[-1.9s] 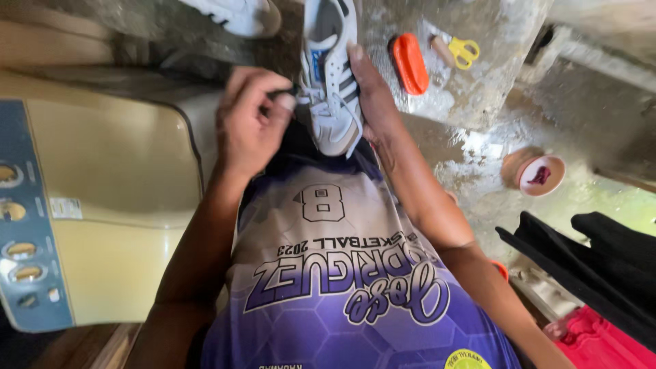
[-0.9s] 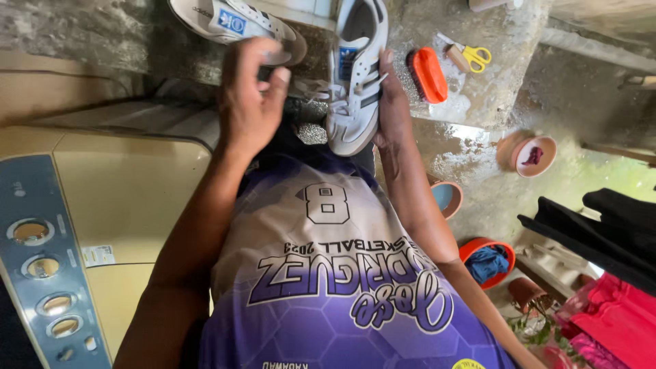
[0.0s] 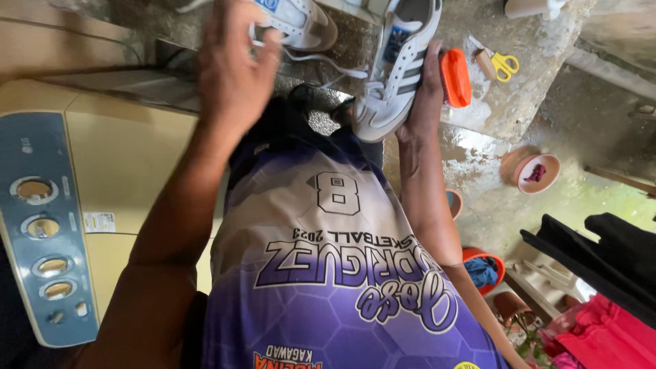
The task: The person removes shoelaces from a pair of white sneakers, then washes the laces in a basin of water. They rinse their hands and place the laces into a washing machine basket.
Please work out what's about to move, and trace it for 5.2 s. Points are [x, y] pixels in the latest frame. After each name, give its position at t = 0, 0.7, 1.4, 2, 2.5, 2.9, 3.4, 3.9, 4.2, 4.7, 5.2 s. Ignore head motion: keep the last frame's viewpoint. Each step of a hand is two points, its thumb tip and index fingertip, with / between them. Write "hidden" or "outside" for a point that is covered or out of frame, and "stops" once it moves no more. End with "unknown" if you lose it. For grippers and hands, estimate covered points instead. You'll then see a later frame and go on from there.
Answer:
white sneaker with black stripes: [396, 66] [384, 77] [404, 64] [424, 40] [429, 45] [425, 57] [359, 83] [345, 74] stops
white shoelace: [333, 68] [371, 104] [361, 89] [383, 101] [371, 92] [387, 111] [352, 116] [351, 100] [354, 101] [373, 97] [377, 102]
left hand: [273, 35]/[253, 20] [370, 93]/[367, 90] [358, 85]/[356, 79] [386, 121]/[382, 116] [379, 101]/[370, 103] [382, 114]/[377, 101] [356, 80]/[337, 41] [333, 68]/[315, 34] [338, 76]/[323, 37] [337, 78]/[318, 34] [324, 70]/[318, 30]
right hand: [434, 49]/[403, 47] [416, 57]/[386, 49] [437, 64]/[410, 49] [457, 48]/[425, 34] [455, 61]/[436, 45] [474, 47]/[440, 23] [398, 46]/[391, 41] [356, 99]/[363, 109] [361, 102]/[364, 99] [423, 94]/[413, 105] [427, 112]/[422, 118]

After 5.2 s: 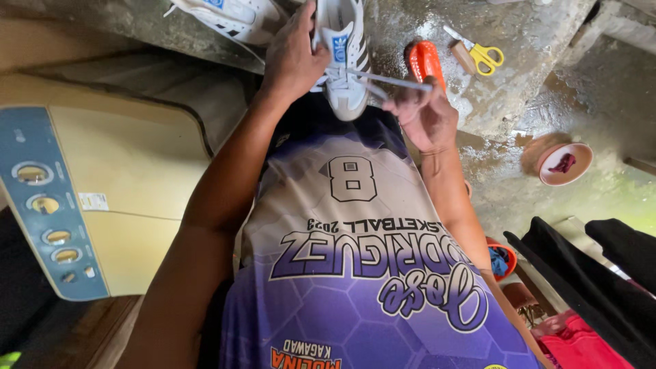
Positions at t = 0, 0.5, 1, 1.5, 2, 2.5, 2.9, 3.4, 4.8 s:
white sneaker with black stripes: [342, 51] [328, 49] [324, 49] [331, 57] [327, 57] [328, 52] [333, 49] [350, 47] [351, 61]
white shoelace: [377, 81] [368, 95] [373, 101] [369, 96] [313, 78] [325, 81] [305, 65] [348, 74] [309, 64]
left hand: [321, 46]/outside [310, 42]/[306, 2] [308, 37]/outside [316, 87]/[313, 81] [297, 70]/[296, 63] [318, 83]/[315, 80] [279, 69]/[267, 49] [330, 64]/[328, 61] [230, 7]/[209, 2]
right hand: [432, 91]/[426, 98] [422, 106]/[408, 114] [432, 112]/[415, 125] [423, 90]/[430, 67] [337, 74]/[346, 69] [341, 75]/[343, 66] [346, 70]/[350, 62] [364, 66]/[365, 57] [380, 67]/[379, 57]

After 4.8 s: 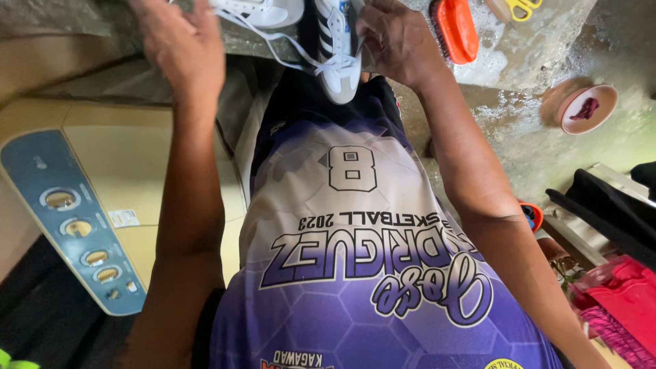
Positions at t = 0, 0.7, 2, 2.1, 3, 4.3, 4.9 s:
white sneaker with black stripes: [338, 41] [319, 44] [324, 40] [320, 37] [315, 37] [336, 20] [325, 15]
white shoelace: [292, 51] [336, 72] [341, 83] [350, 64] [379, 72] [342, 65] [341, 58]
left hand: [196, 0]/outside [306, 44]/[289, 33] [298, 42]/[284, 37] [296, 43]/[282, 38] [284, 40]/[272, 38] [336, 68]/[334, 60] [323, 60]/[317, 51]
right hand: [372, 43]/[369, 32] [344, 72]/[346, 73] [363, 98]/[352, 95] [378, 79]/[365, 87] [494, 72]/[453, 86] outside [404, 58]/[375, 69]

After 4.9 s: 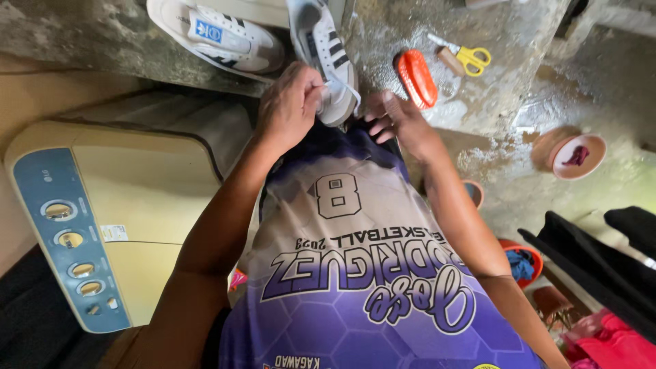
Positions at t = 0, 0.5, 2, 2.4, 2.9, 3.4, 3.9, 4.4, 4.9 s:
white sneaker with black stripes: [323, 57] [359, 55] [349, 41] [359, 52] [374, 47] [359, 30] outside outside outside
white shoelace: [336, 90] [375, 104] [334, 86] [365, 110] [381, 104] [342, 79] [336, 41] outside [344, 39]
left hand: [321, 92]/[316, 85] [366, 116]/[361, 101] [317, 86]/[305, 76] [343, 98]/[343, 95] [354, 107]/[360, 87] [311, 52]/[303, 49] [333, 40]/[329, 20] outside [344, 35]/[345, 14]
right hand: [389, 91]/[368, 101] [392, 36]/[350, 52] [394, 30]/[337, 40] [402, 35]/[353, 45] [405, 34]/[363, 44] [397, 26]/[353, 29] outside outside outside

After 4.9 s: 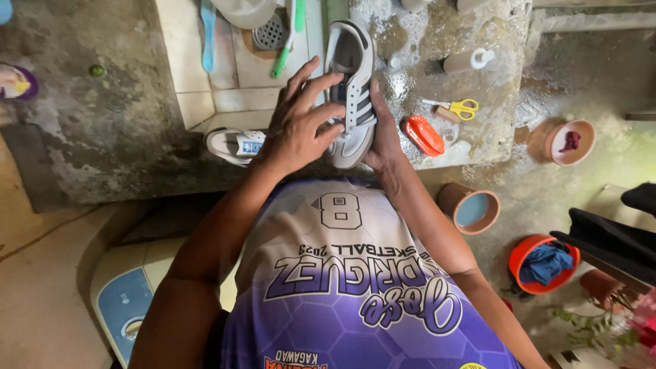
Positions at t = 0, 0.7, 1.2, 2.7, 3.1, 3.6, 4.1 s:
white sneaker with black stripes: [351, 94] [366, 85] [356, 86] [338, 120] [338, 119] [358, 97] [361, 90]
white shoelace: [341, 133] [297, 91] [335, 124] [320, 143] [339, 159] [332, 171] hidden
left hand: [341, 129]/[338, 117] [236, 56]/[199, 33] [334, 132]/[322, 107] [296, 143]/[293, 134] [335, 164]/[330, 159] [322, 206]/[308, 218] unknown
right hand: [377, 84]/[344, 83] [396, 80]/[364, 78] [385, 79]/[352, 75] [353, 98]/[329, 112] [355, 98]/[330, 108] [375, 86]/[350, 92] [379, 74]/[355, 80]

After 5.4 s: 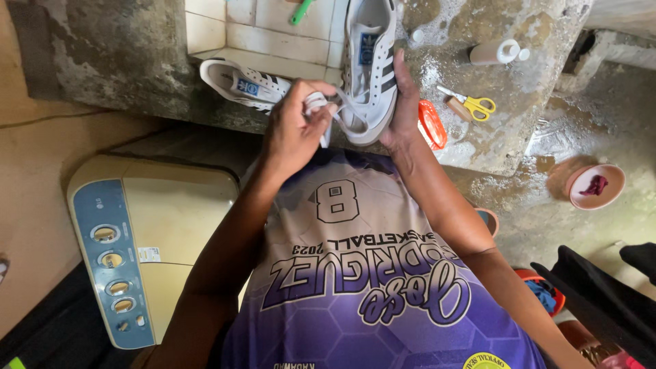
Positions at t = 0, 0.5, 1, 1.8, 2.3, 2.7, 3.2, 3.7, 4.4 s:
white sneaker with black stripes: [369, 70] [356, 78] [351, 72] [352, 80] [353, 88] [341, 99] [352, 75] stops
white shoelace: [328, 109] [318, 150] [319, 114] [327, 113] [288, 126] [218, 151] [344, 126] [513, 162] [599, 136]
left hand: [335, 107]/[324, 92] [319, 133]/[317, 131] [316, 122]/[317, 105] [330, 123]/[324, 113] [269, 109]/[272, 110] [192, 147]/[188, 142] [343, 135]/[345, 92] [393, 123]/[417, 81] [468, 184]/[487, 161]
right hand: [402, 54]/[368, 55] [385, 58]/[354, 59] [380, 59]/[350, 61] [371, 73]/[352, 67] [363, 87]/[357, 76] [350, 100]/[359, 81] [360, 84]/[316, 82] [495, 154]/[495, 148] [596, 132]/[609, 130]

